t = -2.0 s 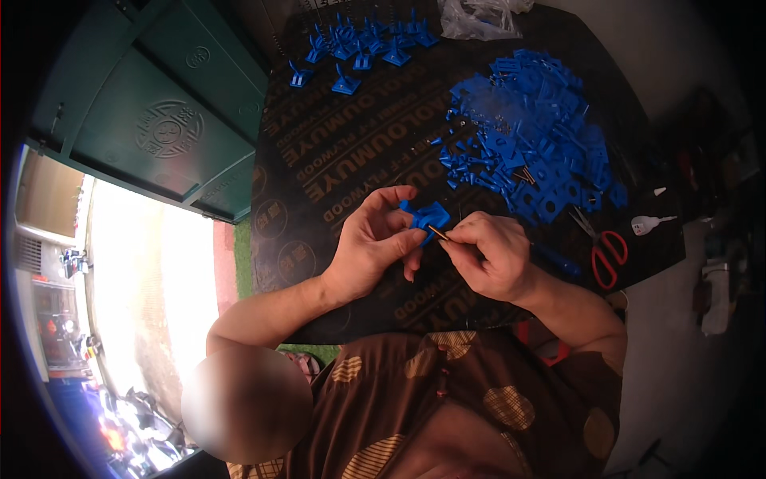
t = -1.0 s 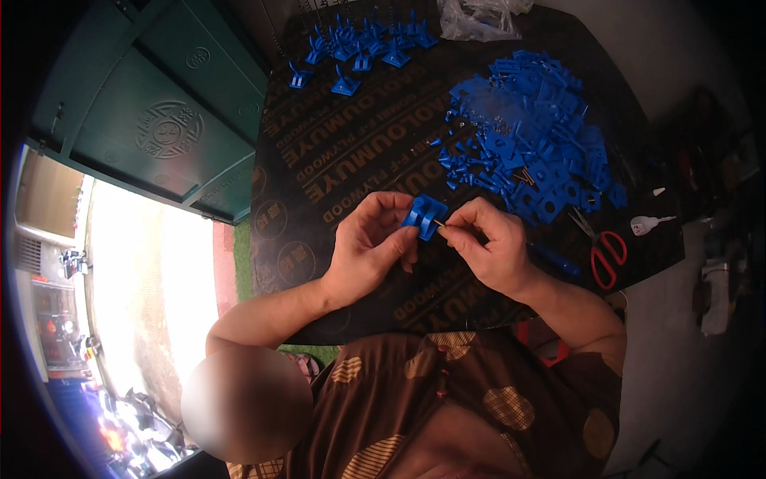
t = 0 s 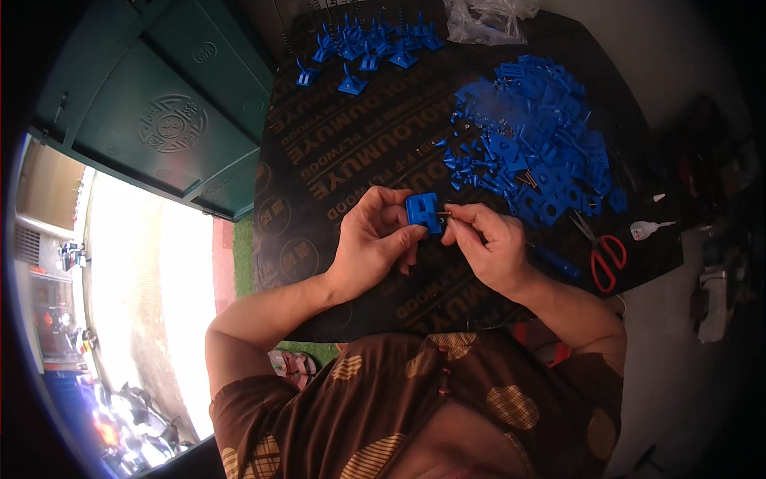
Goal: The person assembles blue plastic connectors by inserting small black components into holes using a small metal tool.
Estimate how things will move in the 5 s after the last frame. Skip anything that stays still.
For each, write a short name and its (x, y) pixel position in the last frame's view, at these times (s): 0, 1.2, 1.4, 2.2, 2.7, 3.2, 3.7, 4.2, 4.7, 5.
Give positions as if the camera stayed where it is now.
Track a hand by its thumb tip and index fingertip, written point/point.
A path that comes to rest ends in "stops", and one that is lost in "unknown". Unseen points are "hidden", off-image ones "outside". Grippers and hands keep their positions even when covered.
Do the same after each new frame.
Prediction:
blue plastic connector: (423, 212) (429, 221) (428, 218) (429, 219) (430, 220) (428, 218) (436, 235) (434, 234) (428, 210) (428, 209)
left hand: (419, 230)/(411, 198) (422, 235)/(418, 204) (422, 231)/(420, 202) (421, 230)/(421, 204) (420, 229)/(419, 205) (426, 240)/(414, 200) (438, 269)/(422, 215) (436, 266)/(418, 214) (417, 224)/(413, 187) (411, 218)/(414, 194)
right hand: (453, 223)/(450, 210) (455, 221)/(458, 221) (450, 220)/(453, 221) (452, 220)/(456, 220) (455, 221)/(461, 221) (452, 213)/(449, 214) (446, 226)/(435, 223) (448, 227)/(434, 226) (452, 218)/(450, 219) (449, 222)/(450, 226)

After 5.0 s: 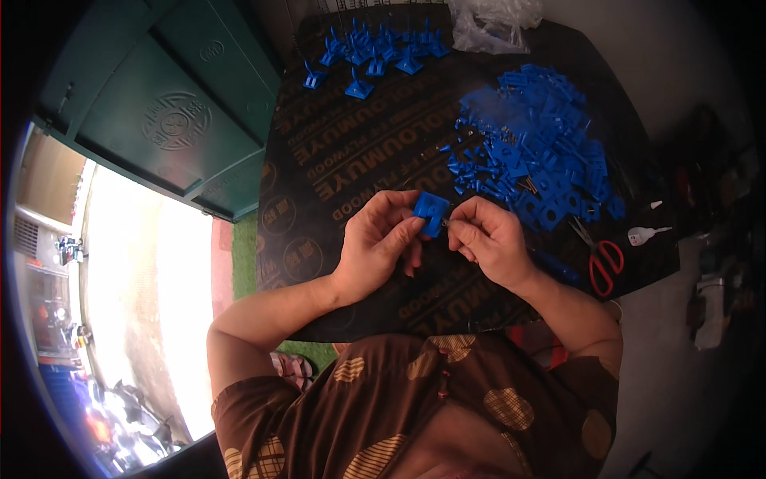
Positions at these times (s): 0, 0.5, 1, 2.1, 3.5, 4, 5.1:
blue plastic connector: (432, 212) (434, 212) (436, 197) (436, 204) (444, 205) (435, 169) (427, 213)
left hand: (416, 220)/(419, 197) (423, 222)/(420, 210) (436, 211)/(423, 192) (440, 220)/(425, 199) (445, 219)/(429, 205) (433, 186)/(418, 162) (414, 218)/(422, 198)
right hand: (452, 225)/(453, 229) (450, 224)/(454, 224) (457, 208)/(459, 207) (456, 215)/(461, 214) (462, 221)/(465, 220) (450, 186)/(452, 191) (445, 226)/(452, 222)

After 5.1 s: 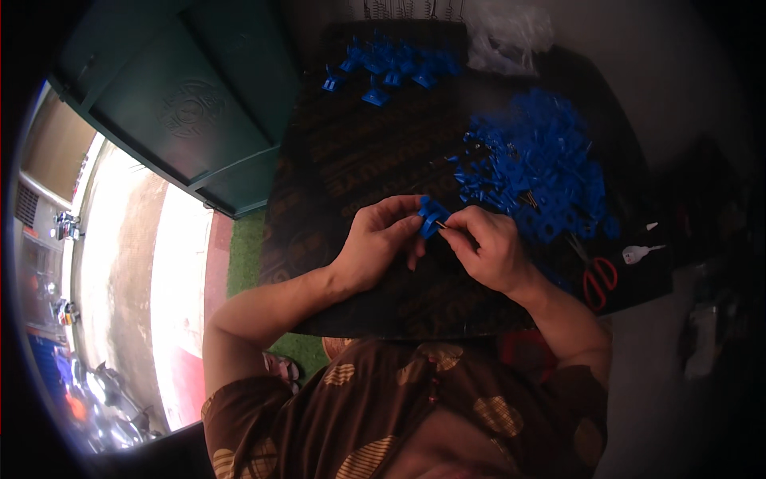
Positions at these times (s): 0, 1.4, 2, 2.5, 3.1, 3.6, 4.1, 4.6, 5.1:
blue plastic connector: (431, 216) (425, 229) (426, 234) (427, 237) (423, 226) (428, 229) (432, 234) (430, 233) (424, 231)
thin metal pin tool: (440, 225) (453, 233) (451, 235) (451, 235) (453, 235) (445, 241) (440, 241) (444, 235) (442, 227)
left hand: (419, 219)/(427, 202) (410, 224)/(426, 217) (411, 231)/(429, 223) (414, 234)/(432, 224) (408, 221)/(416, 215) (412, 223)/(418, 222) (413, 230)/(421, 218) (414, 237)/(420, 207) (418, 243)/(417, 211)
right hand: (448, 229)/(454, 224) (460, 234)/(468, 225) (456, 237)/(465, 227) (454, 239)/(464, 230) (461, 242)/(467, 234) (451, 249)/(460, 241) (445, 248)/(455, 242) (449, 240)/(457, 235) (451, 233)/(455, 226)

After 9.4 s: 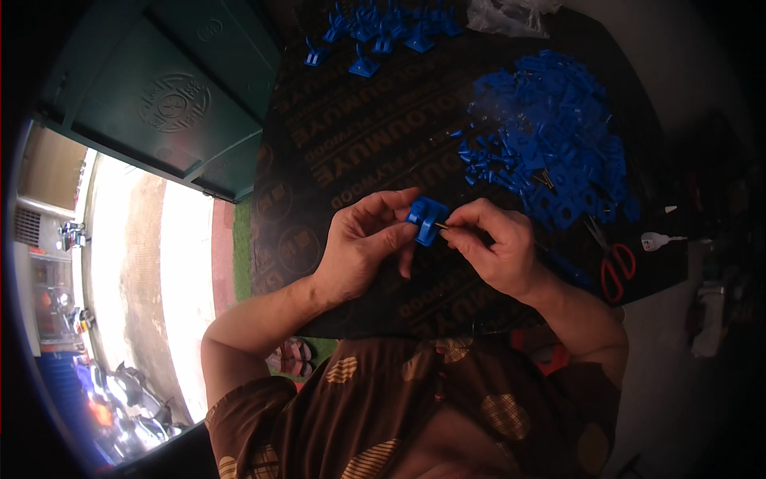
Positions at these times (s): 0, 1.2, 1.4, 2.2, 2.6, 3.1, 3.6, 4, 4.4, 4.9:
blue plastic connector: (427, 220) (428, 219) (429, 221) (422, 202) (424, 204) (427, 208) (430, 212) (431, 217) (433, 215) (432, 211)
thin metal pin tool: (442, 225) (437, 235) (437, 235) (446, 226) (448, 228) (453, 218) (468, 222) (468, 215) stops
left hand: (407, 230)/(415, 190) (421, 243)/(420, 204) (423, 244)/(421, 204) (414, 224)/(399, 178) (410, 224)/(399, 174) (414, 230)/(398, 175) (417, 230)/(401, 178) (419, 236)/(405, 178) (419, 229)/(417, 208) (417, 223)/(423, 217)
right hand: (448, 232)/(454, 225) (440, 245)/(453, 237) (439, 244)/(454, 239) (456, 237)/(466, 234) (454, 236)/(468, 235) (465, 224)/(472, 221) (484, 218)/(478, 212) (487, 205)/(476, 201) stops

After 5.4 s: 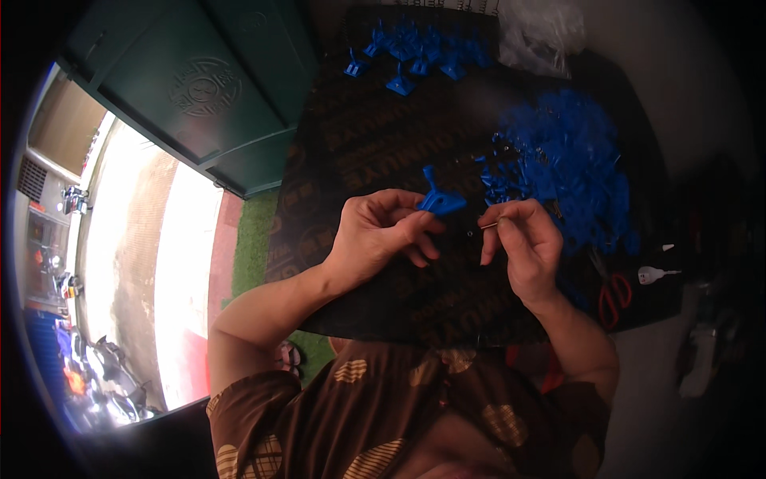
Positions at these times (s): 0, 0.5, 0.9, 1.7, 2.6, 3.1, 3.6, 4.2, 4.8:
blue plastic connector: (439, 201) (445, 203) (448, 208) (452, 218) (466, 270) (466, 270) (465, 269) (458, 237) (439, 189)
left hand: (425, 214)/(429, 205) (429, 216)/(436, 211) (431, 224)/(440, 209) (440, 229)/(443, 225) (447, 276)/(455, 269) (449, 273)/(453, 269) (451, 272)/(453, 265) (441, 246)/(447, 237) (423, 203)/(426, 190)
right hand: (504, 223)/(500, 220) (508, 214)/(502, 212) (507, 219)/(503, 215) (501, 234)/(504, 230) (479, 245)/(461, 248) (476, 242)/(468, 254) (471, 239)/(467, 254) (492, 215)/(468, 210) (488, 209)/(468, 200)

